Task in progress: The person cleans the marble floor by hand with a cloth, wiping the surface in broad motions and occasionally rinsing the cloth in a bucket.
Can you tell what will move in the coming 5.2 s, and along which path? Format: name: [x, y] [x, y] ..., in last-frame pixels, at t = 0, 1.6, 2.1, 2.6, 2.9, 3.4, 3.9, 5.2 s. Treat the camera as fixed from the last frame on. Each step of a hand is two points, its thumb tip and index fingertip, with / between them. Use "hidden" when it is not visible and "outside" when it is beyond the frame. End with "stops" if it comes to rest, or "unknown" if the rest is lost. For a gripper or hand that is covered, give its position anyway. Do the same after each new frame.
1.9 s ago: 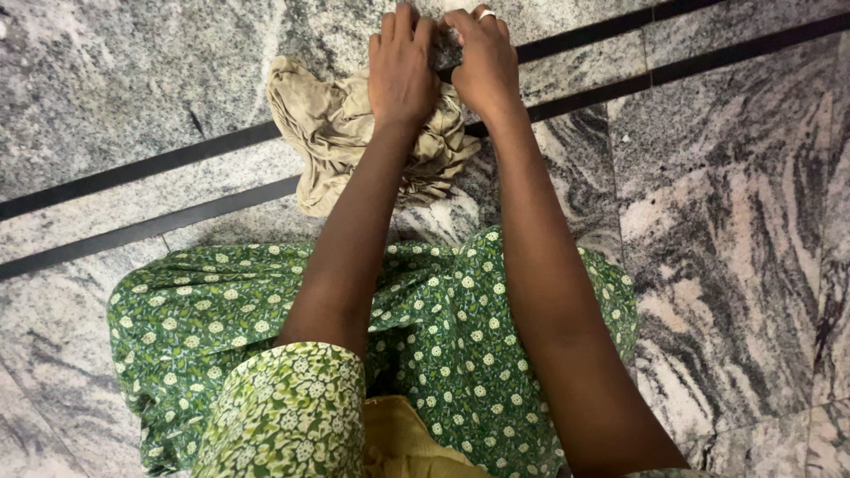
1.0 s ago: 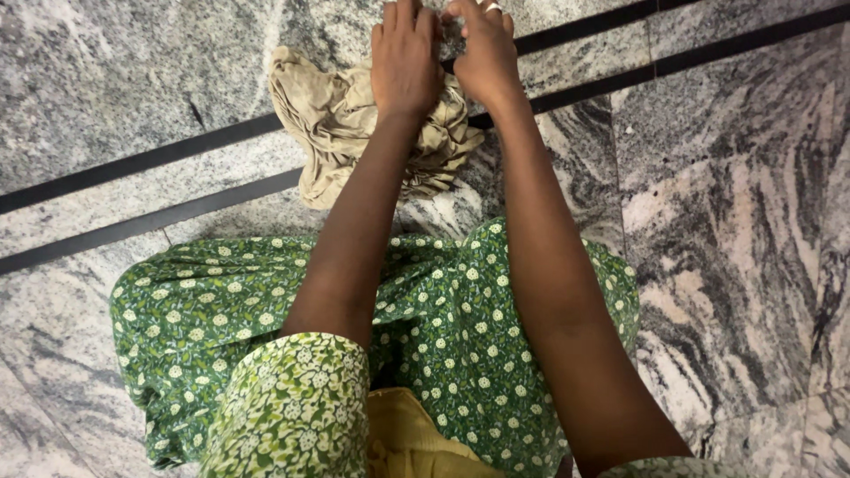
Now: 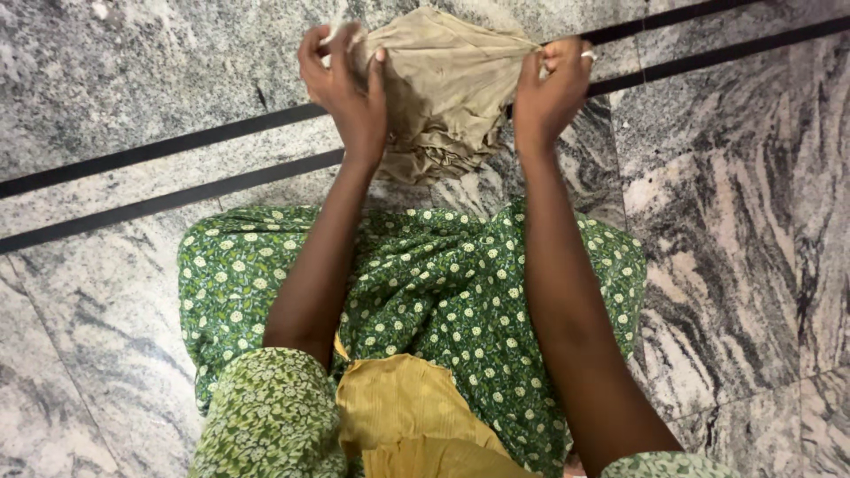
beige cleaning cloth: [438, 93] outside outside outside outside [351, 60] [326, 90] outside
left hand: [376, 54]/[357, 34] outside unknown

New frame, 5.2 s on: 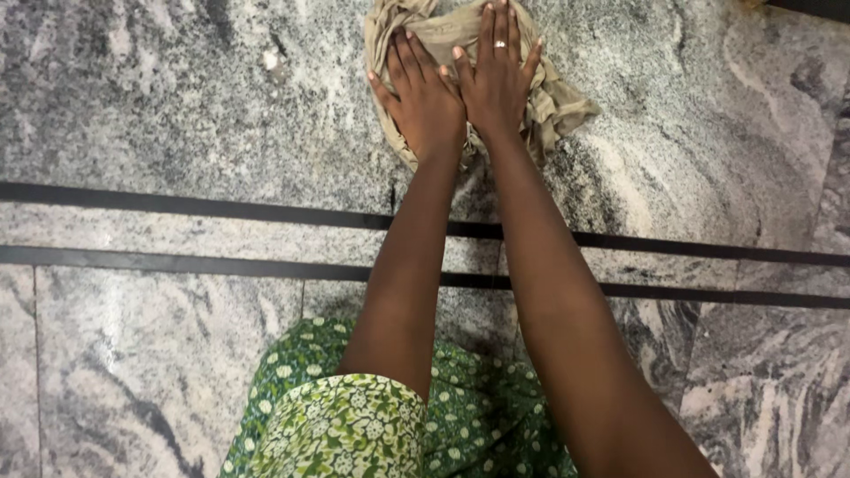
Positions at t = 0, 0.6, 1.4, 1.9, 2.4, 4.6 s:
beige cleaning cloth: [467, 77] [482, 6] [428, 131] [372, 197] [365, 194] outside
left hand: [444, 67]/[409, 34] outside [403, 142]/[384, 100] [335, 216]/[311, 171] [319, 203]/[297, 160] outside
right hand: [456, 50]/[489, 8] outside [408, 132]/[434, 95] [341, 201]/[396, 156] [326, 188]/[398, 145] unknown

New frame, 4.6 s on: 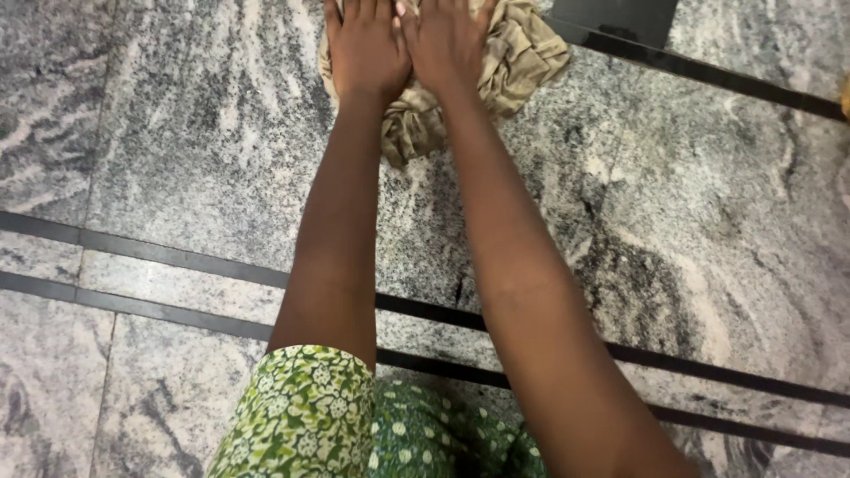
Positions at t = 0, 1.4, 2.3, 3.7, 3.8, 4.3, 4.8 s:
beige cleaning cloth: [438, 60] [432, 290] [458, 242] [484, 117] [481, 120] [445, 212] [416, 228]
left hand: [398, 20]/outside [426, 315]/[428, 271] [449, 223]/[458, 178] unknown

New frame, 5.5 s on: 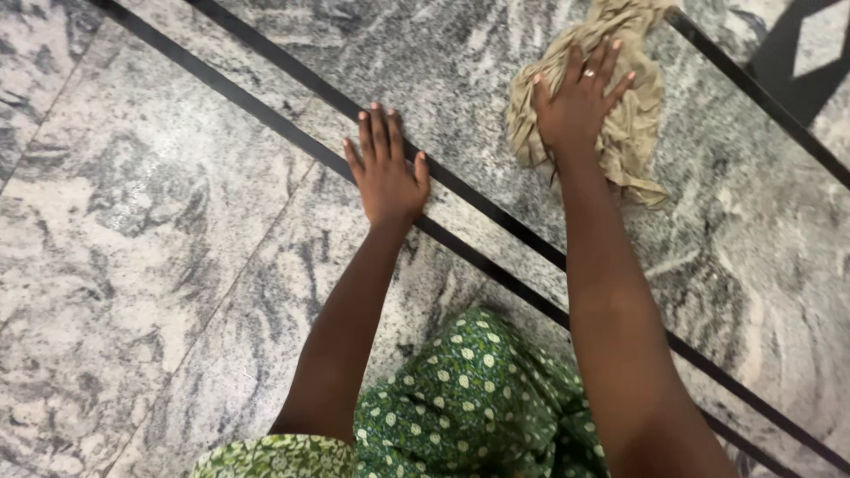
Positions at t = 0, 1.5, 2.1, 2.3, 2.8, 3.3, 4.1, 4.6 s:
beige cleaning cloth: [595, 100] [474, 41] [510, 74] [587, 89] [593, 157] [584, 185] [572, 164] [499, 175]
left hand: [421, 151]/[390, 109] [421, 152]/[382, 107] [422, 157]/[382, 107] [427, 151]/[384, 105] [427, 151]/[383, 106] [421, 147]/[378, 112] [215, 186]/[165, 166] [212, 188]/[167, 168]
right hand: [539, 77]/[577, 46] [390, 59]/[367, 19] [502, 110]/[510, 69] [583, 125]/[596, 88] [549, 199]/[584, 177] [527, 204]/[569, 181] [511, 190]/[548, 163] [424, 179]/[442, 141]

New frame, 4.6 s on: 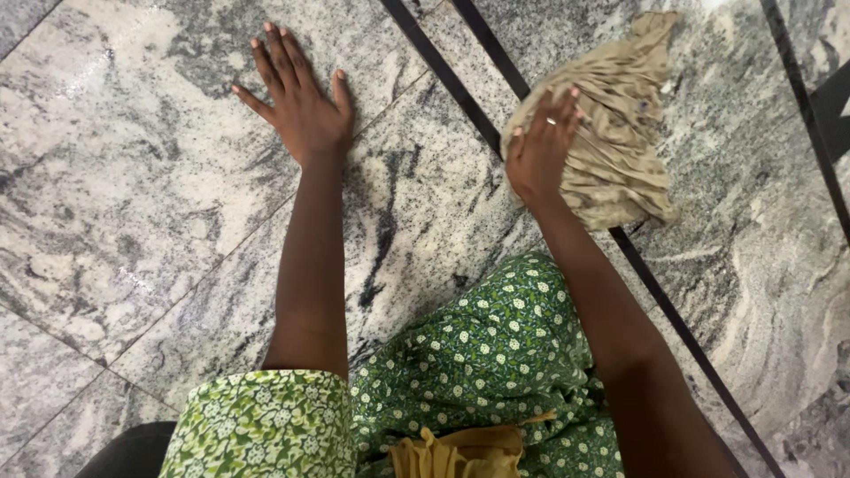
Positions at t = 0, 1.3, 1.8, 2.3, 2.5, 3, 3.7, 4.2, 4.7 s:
beige cleaning cloth: [600, 135] hidden hidden [642, 5] [632, 22] [535, 68] [519, 139] [605, 213] [618, 231]
left hand: [338, 67]/[286, 31] [346, 62]/[282, 29] [346, 63]/[284, 30] [345, 57]/[284, 24] [343, 57]/[282, 21] [343, 58]/[285, 24] [347, 67]/[286, 23] [353, 65]/[292, 27] [603, 193]/[593, 170]

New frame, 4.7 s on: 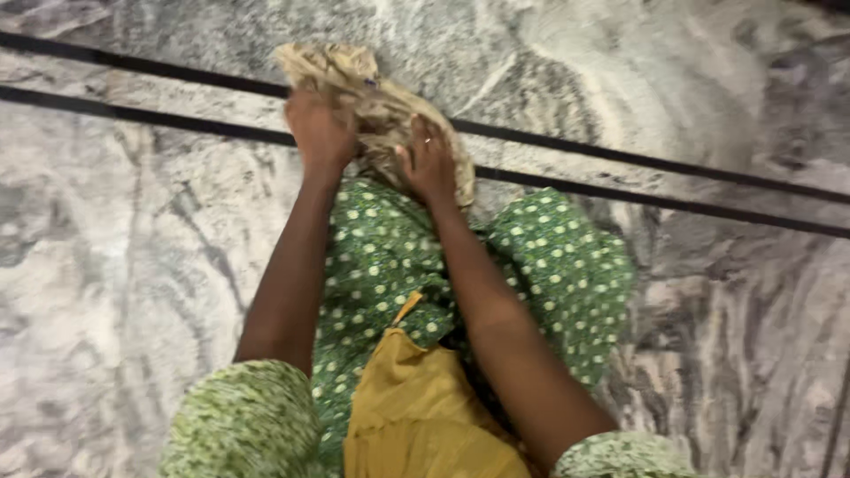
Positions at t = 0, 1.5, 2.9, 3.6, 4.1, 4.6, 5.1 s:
beige cleaning cloth: [382, 117] [438, 59] outside [459, 41] [454, 106] [459, 127] [456, 133]
left hand: [334, 100]/[312, 92] [440, 50]/[408, 18] unknown
right hand: [401, 146]/[413, 113] [443, 65]/[463, 33] outside [453, 106]/[465, 84] [456, 169]/[467, 153] [480, 162]/[480, 156] [457, 89]/[470, 62]

